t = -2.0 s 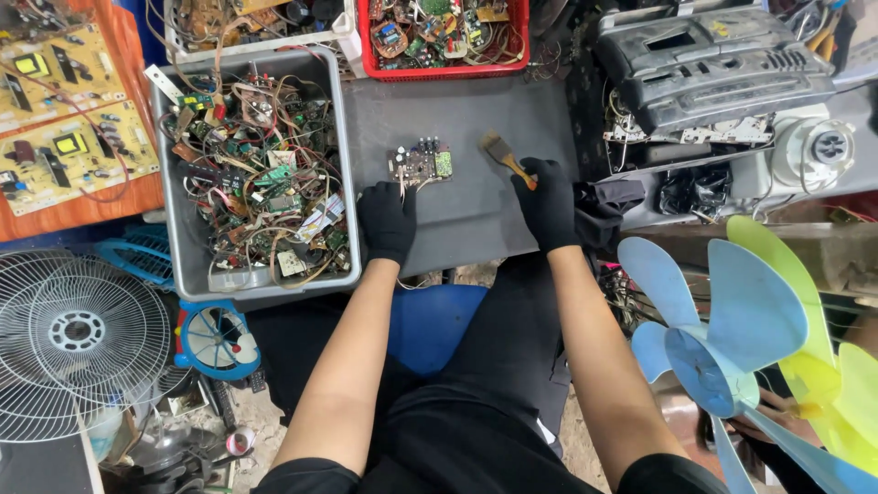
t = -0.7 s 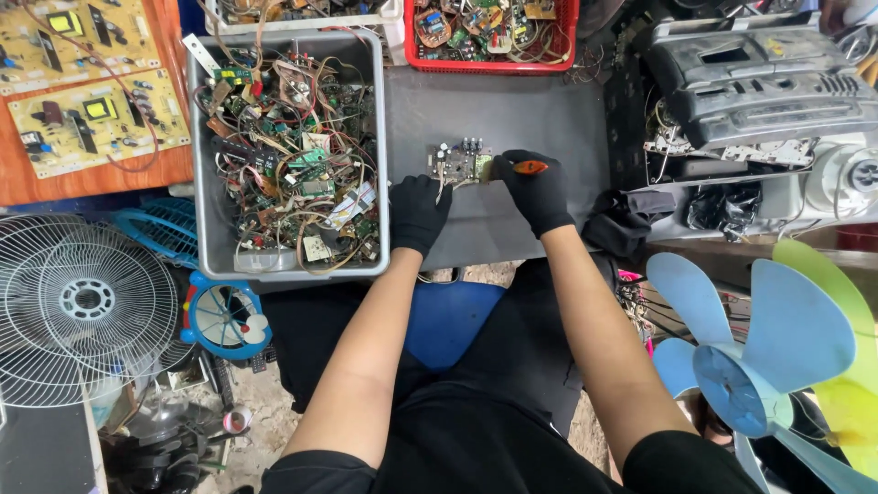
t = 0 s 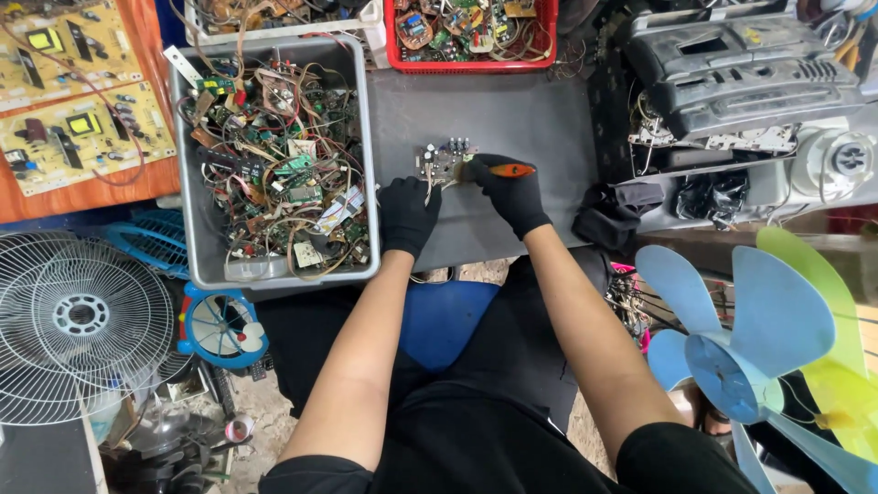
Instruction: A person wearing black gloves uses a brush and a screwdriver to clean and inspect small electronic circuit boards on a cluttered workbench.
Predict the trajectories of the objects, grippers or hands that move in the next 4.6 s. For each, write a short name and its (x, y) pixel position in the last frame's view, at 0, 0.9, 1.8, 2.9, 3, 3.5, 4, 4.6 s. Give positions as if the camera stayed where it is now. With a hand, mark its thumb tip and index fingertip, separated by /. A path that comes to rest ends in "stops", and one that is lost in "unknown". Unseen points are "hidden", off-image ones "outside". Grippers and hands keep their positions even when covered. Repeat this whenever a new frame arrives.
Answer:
orange-handled brush: (497, 170) (505, 164) (477, 159) (442, 142) (448, 149) (490, 141) (495, 151) (475, 179)
right hand: (468, 162)/(473, 157) (482, 156)/(491, 147) (453, 154)/(460, 146) (418, 139)/(419, 130) (428, 154)/(428, 146) (467, 137)/(470, 125) (474, 143)/(478, 137) (464, 175)/(460, 165)

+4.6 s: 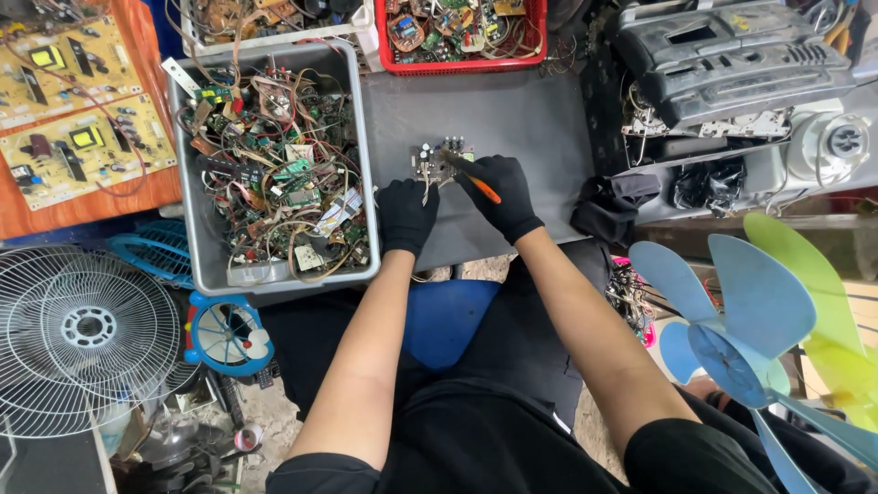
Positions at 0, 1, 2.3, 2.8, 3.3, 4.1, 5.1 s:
orange-handled brush: (471, 176) (499, 169) (467, 159) (468, 148) (464, 148) (416, 145) (469, 153)
right hand: (459, 172)/(455, 162) (480, 161)/(483, 157) (445, 155)/(447, 151) (446, 145)/(448, 148) (441, 146)/(441, 148) (406, 154)/(422, 159) (454, 148)/(452, 152)

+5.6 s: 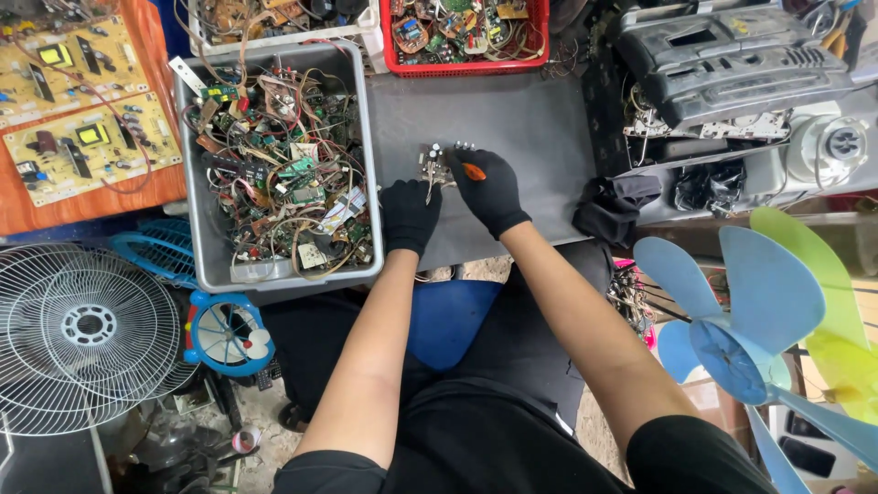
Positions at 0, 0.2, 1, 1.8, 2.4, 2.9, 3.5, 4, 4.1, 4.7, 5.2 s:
small circuit board with wires: (440, 166) (441, 165) (450, 167) (443, 162) (443, 161) (443, 161) (443, 156) (458, 168) (455, 169) (452, 162) (443, 163)
orange-handled brush: (465, 166) (471, 164) (512, 172) (474, 188) (499, 177) (503, 160) (537, 156) (539, 154) (537, 155) (481, 192) (506, 181)
right hand: (448, 160)/(450, 156) (458, 158)/(459, 156) (492, 163)/(494, 162) (463, 185)/(462, 175) (483, 171)/(482, 161) (490, 151)/(492, 145) (539, 150)/(534, 149) (540, 147)/(533, 152) (533, 147)/(528, 152) (470, 186)/(475, 181) (502, 171)/(503, 170)

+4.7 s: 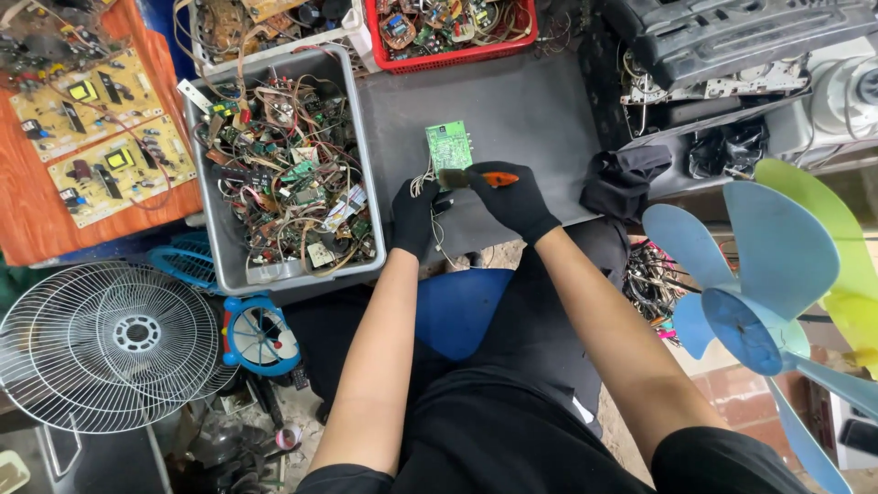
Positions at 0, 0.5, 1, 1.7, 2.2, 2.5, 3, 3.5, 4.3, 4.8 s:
orange-handled brush: (479, 178) (503, 164) (472, 163) (433, 146) (468, 148) (481, 169) (492, 163) (470, 170) (447, 148) (507, 115)
right hand: (467, 173)/(472, 168) (497, 155)/(499, 154) (460, 158)/(463, 151) (420, 144)/(421, 137) (454, 146)/(458, 139) (467, 163)/(467, 159) (480, 158)/(480, 156) (459, 166)/(459, 165) (431, 145)/(434, 143) (503, 120)/(503, 103)

